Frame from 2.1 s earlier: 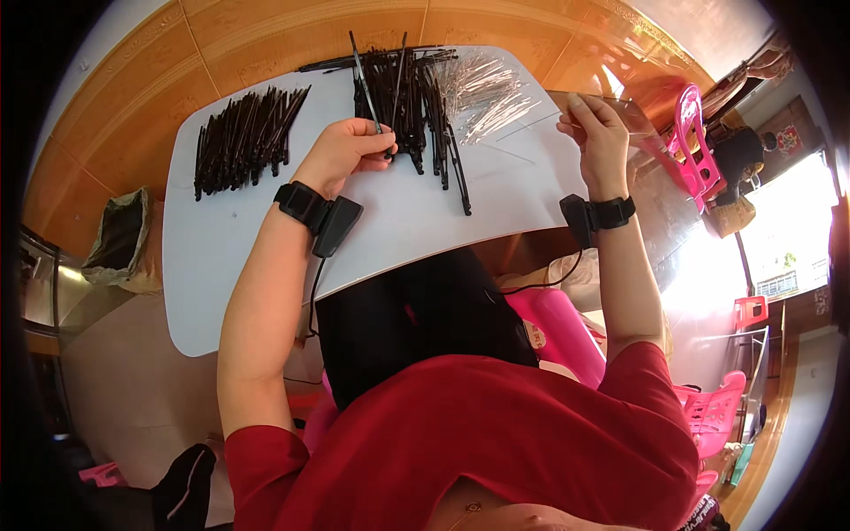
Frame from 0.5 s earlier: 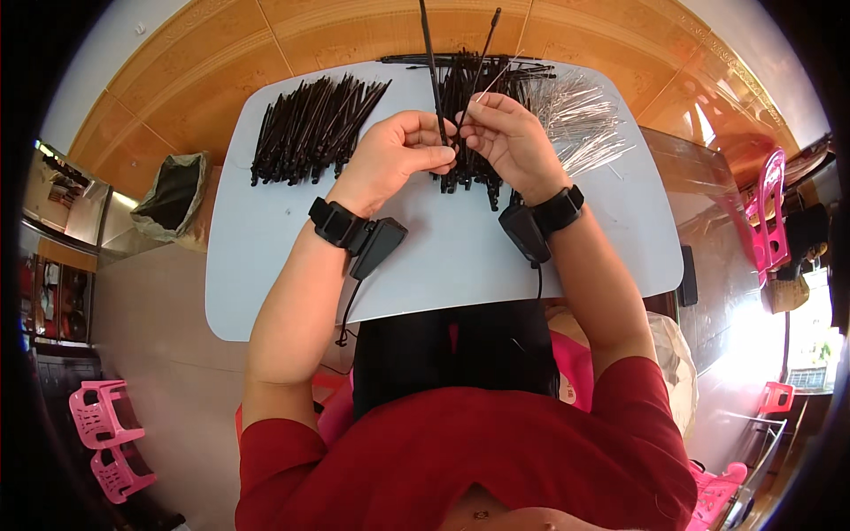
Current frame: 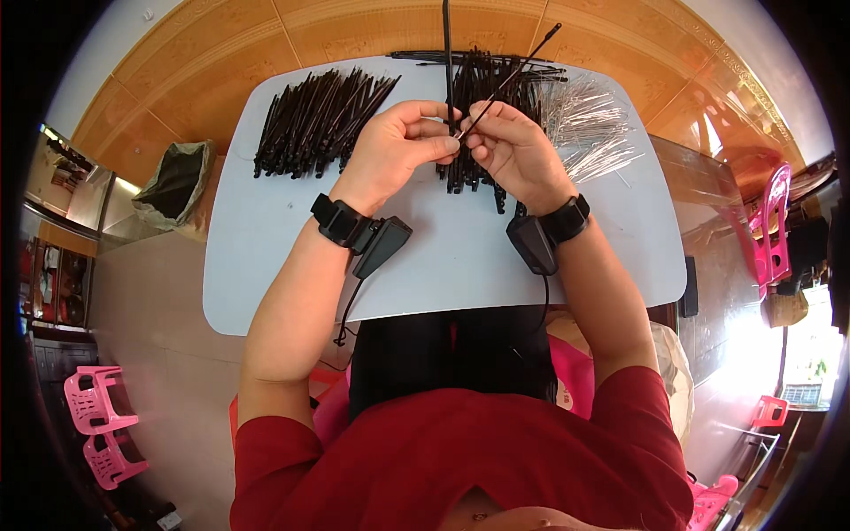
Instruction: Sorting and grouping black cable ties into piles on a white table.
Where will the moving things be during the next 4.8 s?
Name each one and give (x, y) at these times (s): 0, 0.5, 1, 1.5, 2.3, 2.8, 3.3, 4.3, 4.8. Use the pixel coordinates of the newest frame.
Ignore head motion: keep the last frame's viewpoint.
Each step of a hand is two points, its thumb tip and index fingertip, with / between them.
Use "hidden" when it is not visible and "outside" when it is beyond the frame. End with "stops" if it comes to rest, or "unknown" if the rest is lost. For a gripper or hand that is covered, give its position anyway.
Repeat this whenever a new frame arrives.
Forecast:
black hinged rod: (454, 90) (459, 92) (461, 94) (457, 98) (459, 96) (467, 94) (477, 95) hidden hidden
thin silver wire: (494, 93) (496, 90) (499, 86) (505, 71) (493, 78) (506, 79) (508, 89) hidden hidden
left hand: (454, 140)/(456, 117) (455, 142)/(459, 119) (456, 145)/(461, 121) (454, 138)/(450, 131) (451, 136)/(450, 131) (456, 145)/(453, 144) (450, 149)/(444, 145) (446, 163)/(428, 156) (450, 160)/(428, 159)
right hand: (483, 113)/(477, 116) (481, 114)/(472, 116) (482, 118)/(476, 119) (479, 114)/(468, 108) (477, 111)/(465, 107) (489, 103)/(484, 93) (490, 102)/(489, 103) (540, 93)/(535, 83) (584, 199)/(590, 198)

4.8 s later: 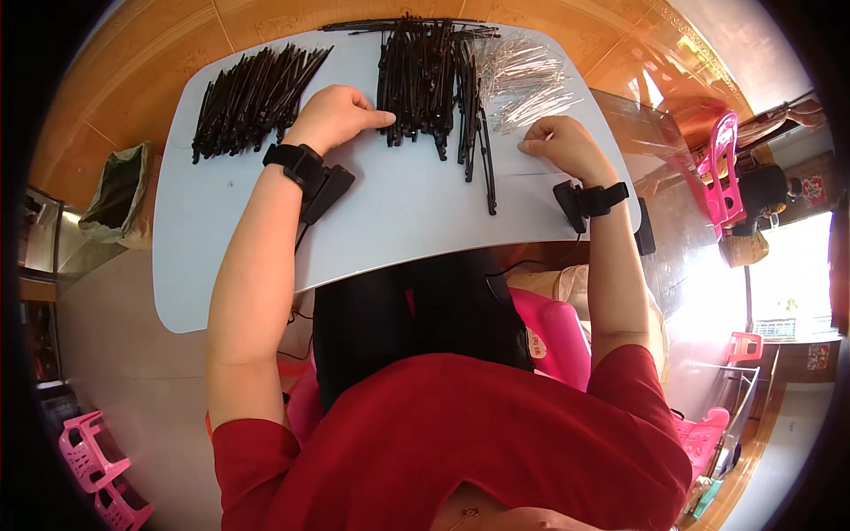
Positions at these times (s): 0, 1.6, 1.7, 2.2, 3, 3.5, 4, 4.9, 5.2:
black hinged rod: hidden (362, 103) (360, 101) (333, 59) (377, 55) (384, 51) stops
thin silver wire: hidden (435, 39) (434, 36) (434, 37) (428, 59) (431, 54) stops
left hand: (388, 119)/(365, 122) (338, 129)/(331, 133) (336, 128)/(329, 132) (310, 83)/(314, 77) (376, 109)/(378, 91) (383, 105)/(384, 83) stops
right hand: (526, 144)/(533, 143) (429, 61)/(426, 58) (428, 65)/(425, 63) (421, 64)/(415, 62) (431, 54)/(422, 60) (422, 58)/(411, 63) (417, 62)/(407, 66) (421, 61)/(411, 64) (424, 57)/(415, 57)

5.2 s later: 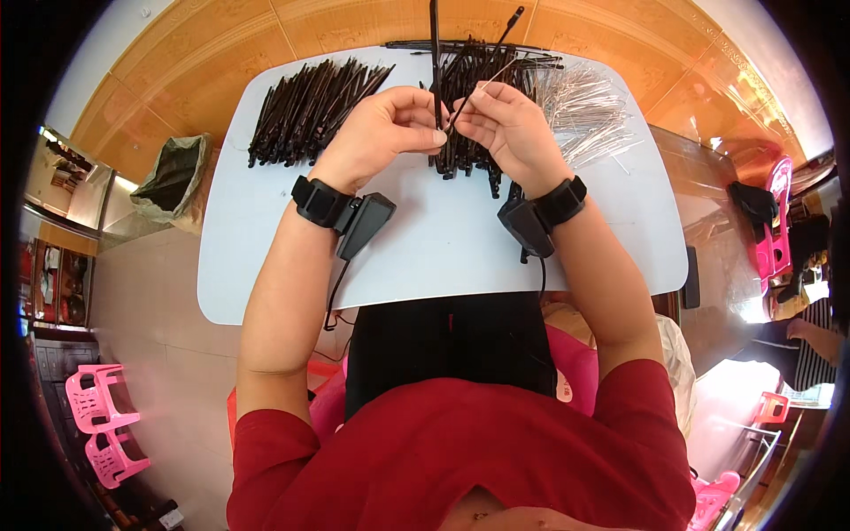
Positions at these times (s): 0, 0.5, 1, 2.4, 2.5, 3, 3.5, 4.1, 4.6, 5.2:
black hinged rod: (442, 81) (443, 78) (450, 77) (408, 61) (369, 52) hidden hidden hidden hidden hidden
thin silver wire: (493, 80) (497, 64) (501, 58) (417, 65) (374, 52) hidden hidden hidden hidden hidden
black hinged rod: hidden hidden hidden hidden hidden hidden hidden (426, 83) (426, 83) (412, 104)
black hinged rod: hidden hidden hidden hidden hidden (435, 119) (429, 127) (417, 126) stops
left hand: (440, 137)/(443, 117) (439, 128)/(434, 121) (444, 129)/(439, 125) (404, 106)/(405, 101) (367, 95)/(367, 91) (333, 110)/(329, 102) (427, 147)/(405, 150) (407, 147)/(389, 156) (416, 152)/(398, 148) (403, 148)/(392, 145)

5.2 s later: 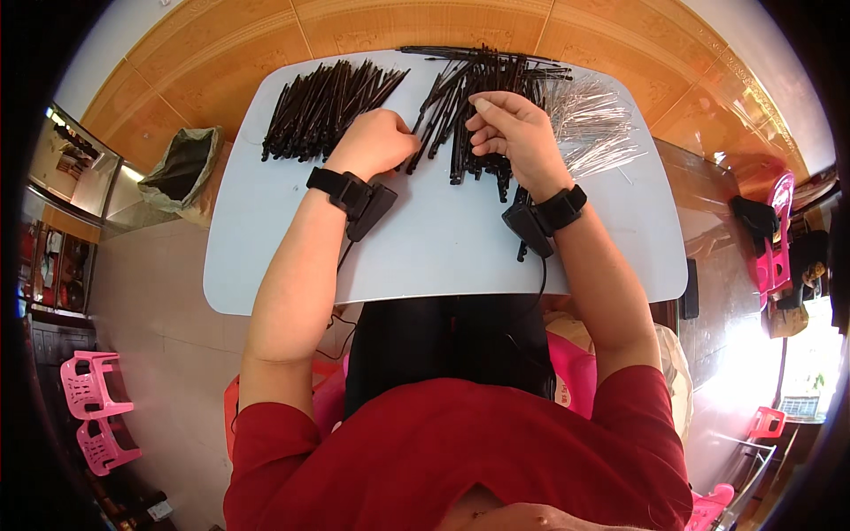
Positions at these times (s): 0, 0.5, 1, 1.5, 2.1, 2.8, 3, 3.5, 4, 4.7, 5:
black hinged rod: (425, 109) (475, 105) (448, 79) (447, 83) (451, 89) (412, 46) (388, 44) (424, 56) (446, 73) (464, 84) (466, 84)
thin silver wire: hidden hidden hidden hidden (583, 242) (486, 84) (471, 108) (509, 59) (518, 87) (508, 93) (508, 91)
left hand: (414, 151)/(403, 148) (452, 138)/(456, 138) (435, 124)/(439, 123) (436, 125)/(441, 125) (441, 123)/(444, 125) (433, 90)/(446, 91) (410, 79)/(422, 75) (434, 100)/(441, 85) (448, 119)/(455, 98) (458, 133)/(469, 108) (458, 132)/(468, 108)
right hand: (483, 101)/(471, 100) (472, 108)/(466, 116) (527, 96)/(526, 100) (570, 162)/(572, 161) (558, 301)/(553, 287) (517, 75)/(518, 71) (461, 115)/(466, 107) (497, 90)/(489, 91) (500, 91)/(490, 95) (487, 102)/(474, 103) (486, 104)/(474, 103)

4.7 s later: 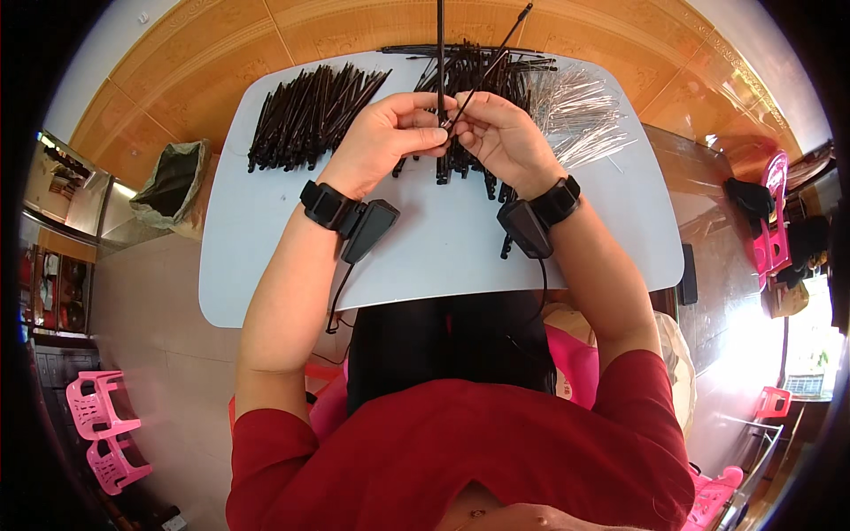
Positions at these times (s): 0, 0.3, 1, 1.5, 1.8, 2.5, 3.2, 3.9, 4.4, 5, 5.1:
black hinged rod: (445, 82) (446, 82) (454, 77) (455, 70) (456, 67) (464, 71) (482, 77) hidden hidden hidden hidden
thin silver wire: (491, 88) (491, 86) (493, 75) (485, 59) (487, 57) (493, 60) (497, 71) hidden hidden hidden hidden
left hand: (442, 132)/(452, 106) (442, 131)/(451, 106) (443, 130)/(449, 107) (445, 128)/(440, 122) (445, 124)/(441, 117) (446, 132)/(440, 127) (447, 137)/(445, 128) (319, 109)/(314, 104) (398, 157)/(396, 139) (501, 288)/(524, 284) (537, 402)/(531, 403)
right hand: (471, 98)/(457, 100) (470, 100)/(457, 100) (474, 98)/(462, 99) (469, 93)/(458, 90) (472, 90)/(459, 80) (463, 101)/(462, 89) (484, 83)/(478, 82) (472, 89)/(469, 76) (468, 92)/(461, 81) (564, 129)/(569, 116) (564, 131)/(569, 118)

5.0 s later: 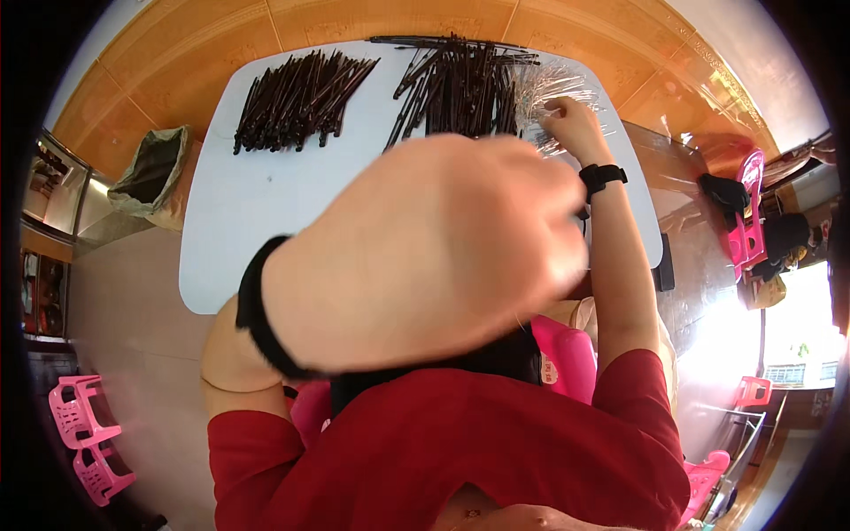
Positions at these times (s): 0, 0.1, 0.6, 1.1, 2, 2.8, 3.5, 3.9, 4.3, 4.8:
black hinged rod: hidden hidden hidden hidden (400, 77) (358, 86) (335, 95) (358, 88) (374, 93) (360, 76)
thin silver wire: hidden hidden hidden hidden hidden (471, 57) (466, 60) (460, 68) (455, 66) (462, 68)
black hinged rod: (406, 108) (406, 108) (406, 108) (396, 120) (411, 137) stops
left hand: (500, 247)/(523, 240) (546, 354)/(544, 350) (557, 384)/(555, 387) (391, 108)/(398, 100) (376, 116)/(370, 120) (385, 106)/(386, 115) (380, 87)/(383, 92) (393, 86)/(395, 87) (420, 118)/(416, 133) (397, 86)/(403, 97)
right hand: (544, 117)/(549, 105) (544, 119)/(549, 108) (547, 121)/(551, 123) (552, 129)/(551, 131) (551, 84)/(548, 76) (479, 51)/(476, 34) (453, 82)/(451, 86) (444, 79)/(427, 95) (437, 82)/(421, 97) (449, 70)/(437, 82)

